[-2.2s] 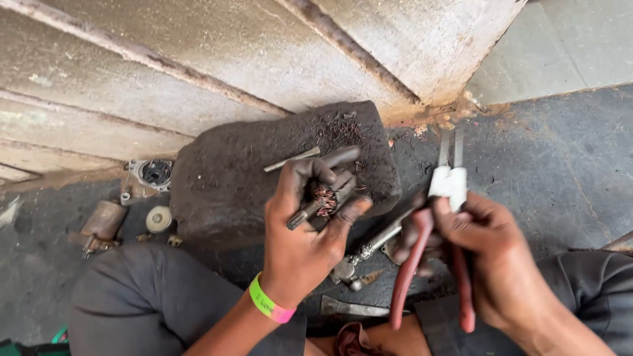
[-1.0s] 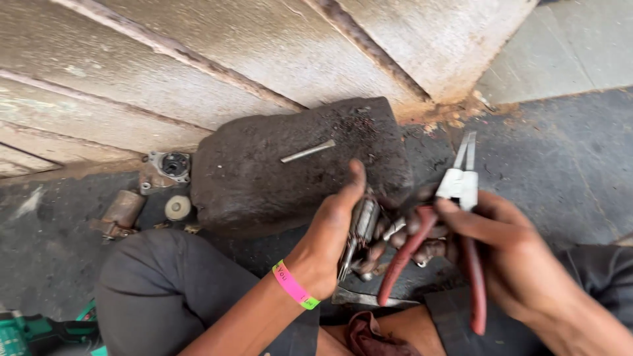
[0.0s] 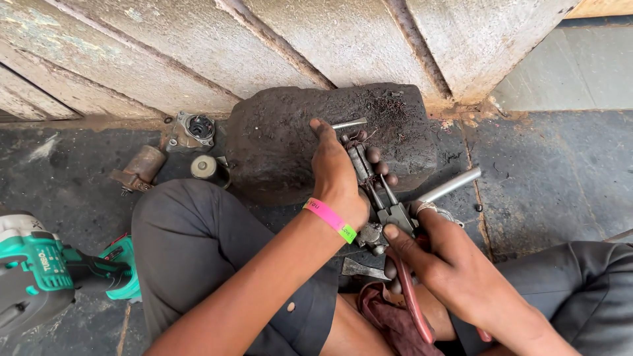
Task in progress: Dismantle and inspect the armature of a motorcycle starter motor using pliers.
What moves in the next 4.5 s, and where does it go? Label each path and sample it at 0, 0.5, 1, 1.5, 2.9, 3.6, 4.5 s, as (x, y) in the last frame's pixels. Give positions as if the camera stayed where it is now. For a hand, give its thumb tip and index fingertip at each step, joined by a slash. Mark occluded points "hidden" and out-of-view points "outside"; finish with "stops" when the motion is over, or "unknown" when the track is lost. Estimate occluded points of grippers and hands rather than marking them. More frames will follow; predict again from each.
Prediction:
starter motor armature with copper windings: (360, 165) (366, 158) (372, 151) (385, 139) (377, 157) (392, 156) (395, 181)
red-handled circlip pliers: (401, 235) (405, 220) (408, 210) (418, 208) (416, 232) (415, 227) (489, 209)
left hand: (313, 122)/(364, 138) (329, 112)/(371, 145) (332, 107)/(374, 138) (347, 82)/(389, 128) (339, 97)/(385, 143) (375, 122)/(400, 149) (349, 116)/(403, 156)
right hand: (382, 234)/(401, 242) (392, 217)/(406, 228) (395, 202)/(413, 219) (405, 202)/(412, 207) (399, 225)/(409, 225) (399, 231)/(421, 223) (475, 198)/(456, 206)

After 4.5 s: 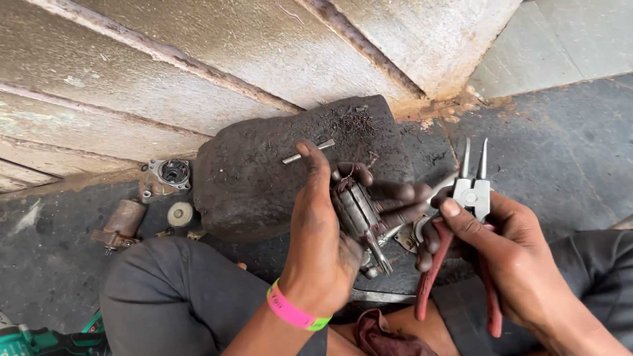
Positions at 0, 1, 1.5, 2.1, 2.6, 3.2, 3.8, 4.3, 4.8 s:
starter motor armature with copper windings: (355, 209) (349, 204) (381, 231) (390, 241) (399, 261) (403, 257) (400, 249) (393, 247) (385, 227)
red-handled circlip pliers: (469, 215) (456, 264) (472, 270) (475, 271) (498, 284) (493, 287) (492, 272) (472, 259) (448, 237)
left hand: (294, 148)/(360, 180) (340, 154)/(380, 155) (418, 262)/(442, 183) (395, 276)/(456, 214) (426, 266)/(468, 212) (429, 268)/(449, 196) (425, 271)/(456, 208) (419, 264)/(443, 193) (401, 245)/(407, 156)
right hand: (451, 206)/(436, 215) (406, 271)/(414, 274) (424, 283)/(429, 266) (424, 286)/(434, 264) (454, 306)/(459, 277) (435, 291)/(441, 269) (435, 284)/(443, 261) (438, 275)/(439, 283) (457, 220)/(440, 239)

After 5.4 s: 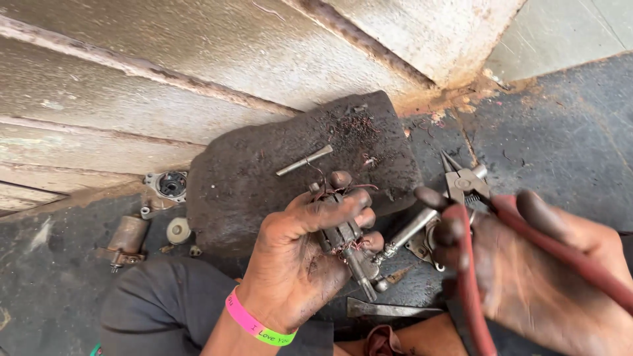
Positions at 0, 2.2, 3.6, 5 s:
starter motor armature with copper windings: (339, 225) (343, 225) (326, 234) (331, 235)
red-handled circlip pliers: (475, 206) (447, 313) (429, 320) (410, 307)
left hand: (335, 211)/(347, 180) (339, 188)/(364, 200) (336, 183)/(349, 215) (328, 178)/(360, 199)
right hand: (525, 190)/(450, 211) (533, 325)/(491, 308) (442, 353)/(417, 325) (425, 317)/(402, 303)

